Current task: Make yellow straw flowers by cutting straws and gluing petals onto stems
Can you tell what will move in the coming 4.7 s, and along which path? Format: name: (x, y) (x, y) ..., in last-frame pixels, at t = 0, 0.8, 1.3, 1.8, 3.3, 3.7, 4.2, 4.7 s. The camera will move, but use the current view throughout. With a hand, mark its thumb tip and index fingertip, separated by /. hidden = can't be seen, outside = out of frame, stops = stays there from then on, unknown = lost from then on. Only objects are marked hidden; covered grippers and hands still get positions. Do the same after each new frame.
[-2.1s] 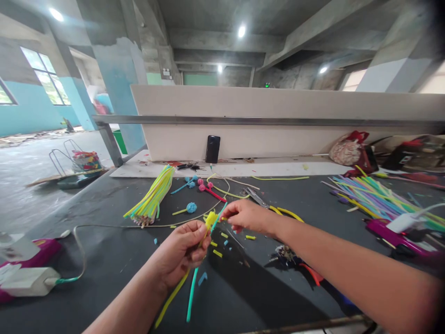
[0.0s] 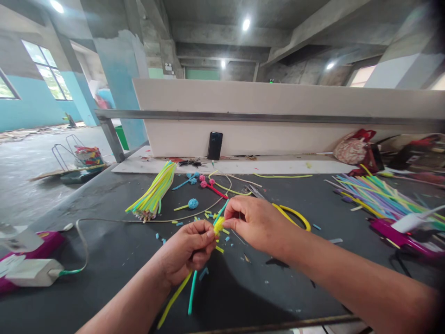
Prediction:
yellow flower with long stem: (218, 227) (224, 231) (258, 219) (269, 224) (277, 241) (269, 230) (258, 225) (260, 212)
left hand: (217, 233)/(209, 239) (221, 234)/(217, 238) (247, 227)/(249, 224) (257, 229)/(251, 229) (286, 247)/(272, 243) (273, 232)/(263, 226) (259, 231)/(254, 238) (267, 224)/(255, 225)
right hand: (227, 222)/(228, 223) (233, 235)/(225, 215) (268, 230)/(262, 213) (277, 229)/(273, 218) (283, 244)/(283, 244) (291, 232)/(281, 214) (270, 238)/(269, 236) (253, 248)/(251, 248)

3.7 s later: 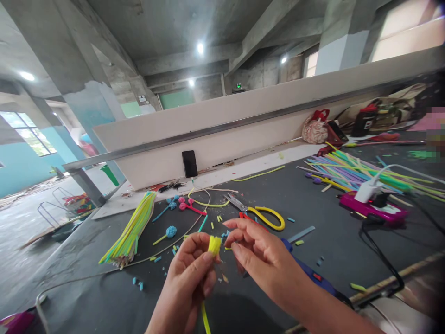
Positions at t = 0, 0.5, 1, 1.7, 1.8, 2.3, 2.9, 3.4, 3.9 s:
yellow flower with long stem: (214, 247) (211, 243) (209, 229) (203, 228) (196, 223) (181, 225) (198, 236) (200, 238) (201, 239)
blue hot glue gun: (306, 270) (306, 270) (306, 270) (306, 270) (306, 270) (306, 270) (306, 270) (273, 256) (282, 257)
left hand: (214, 249)/(213, 243) (211, 250)/(209, 258) (214, 240)/(207, 244) (203, 238)/(201, 243) (198, 234)/(195, 242) (182, 232)/(182, 240) (195, 244)/(193, 251) (198, 244)/(197, 253) (199, 245)/(198, 255)
right hand: (233, 244)/(225, 226) (226, 252)/(226, 250) (212, 268)/(215, 267) (212, 305)/(216, 314) (224, 273)/(225, 282) (229, 249)/(226, 250) (224, 262)/(215, 272) (285, 252)/(283, 242) (294, 267)/(298, 273)

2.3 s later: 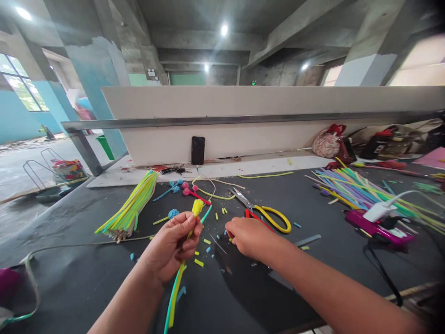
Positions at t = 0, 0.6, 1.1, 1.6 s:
yellow flower with long stem: (197, 210) (214, 224) (215, 227) (216, 229)
blue hot glue gun: (305, 267) (305, 267) (282, 257) (291, 260)
left hand: (197, 218)/(196, 226) (210, 232)/(206, 238) (214, 232)/(209, 242) (214, 234)/(210, 243)
right hand: (235, 242)/(232, 243) (235, 255)/(225, 263) (295, 255)/(293, 246) (303, 271)/(305, 277)

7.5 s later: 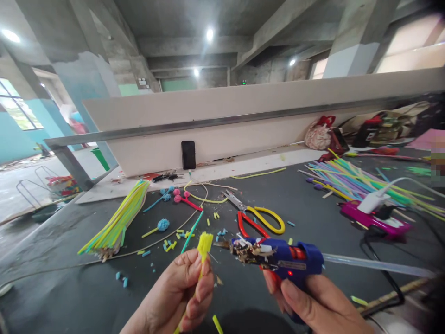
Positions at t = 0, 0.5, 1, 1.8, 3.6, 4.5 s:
yellow flower with long stem: (204, 246) (207, 247) (209, 248) (208, 246) (181, 236) (188, 239)
blue hot glue gun: hidden hidden (280, 262) (274, 272) (246, 270) (246, 270)
short yellow petal piece: (218, 324) (218, 324) (218, 324) (218, 324) hidden (157, 268)
left hand: (205, 262)/(203, 273) (206, 261)/(203, 274) (212, 259)/(207, 272) (210, 259)/(203, 272) (181, 250)/(179, 263) (188, 253)/(184, 269)

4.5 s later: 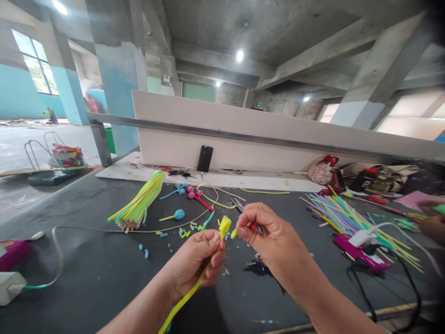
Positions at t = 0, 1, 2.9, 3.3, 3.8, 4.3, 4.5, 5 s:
yellow flower with long stem: (224, 227) (224, 230) hidden (243, 305) (246, 298) (226, 228) (228, 229) (228, 231)
short yellow petal piece: (234, 234) (226, 227) hidden hidden hidden hidden hidden hidden
short yellow petal piece: hidden hidden hidden hidden hidden hidden (237, 213) (233, 230)
left hand: (222, 238)/(220, 249) (223, 238)/(221, 250) (233, 326)/outside (235, 301)/(235, 312) (236, 287)/(235, 298) (224, 237)/(219, 247) (225, 236)/(220, 246) (228, 237)/(221, 248)
right hand: (238, 226)/(240, 231) (234, 222)/(233, 224) (197, 219)/(196, 215) (187, 223)/(186, 219) (211, 217)/(210, 214) (215, 216)/(215, 212) (234, 207)/(233, 206) (237, 226)/(237, 229)

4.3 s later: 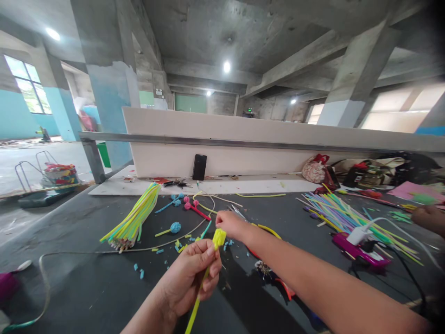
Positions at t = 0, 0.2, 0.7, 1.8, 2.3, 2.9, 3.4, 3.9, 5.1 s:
yellow flower with long stem: (219, 239) (221, 240) (222, 242) (225, 246) (217, 235) (175, 209) (192, 219) (213, 236) (214, 241)
short yellow petal piece: hidden (231, 222) (226, 241) hidden hidden hidden hidden hidden hidden
short yellow petal piece: hidden hidden hidden hidden hidden hidden (200, 265) (219, 236) (217, 238)
left hand: (217, 249)/(214, 260) (219, 248)/(215, 258) (221, 249)/(216, 261) (224, 252)/(217, 263) (215, 243)/(211, 254) (177, 221)/(175, 226) (191, 227)/(187, 236) (211, 243)/(206, 254) (213, 247)/(209, 257)
right hand: (211, 226)/(211, 221) (228, 216)/(227, 215) (230, 236)/(230, 239) (232, 229)/(228, 237) (237, 219)/(234, 216) (204, 255)/(200, 260) (208, 265)/(204, 269) (226, 229)/(227, 236) (222, 229)/(223, 233)

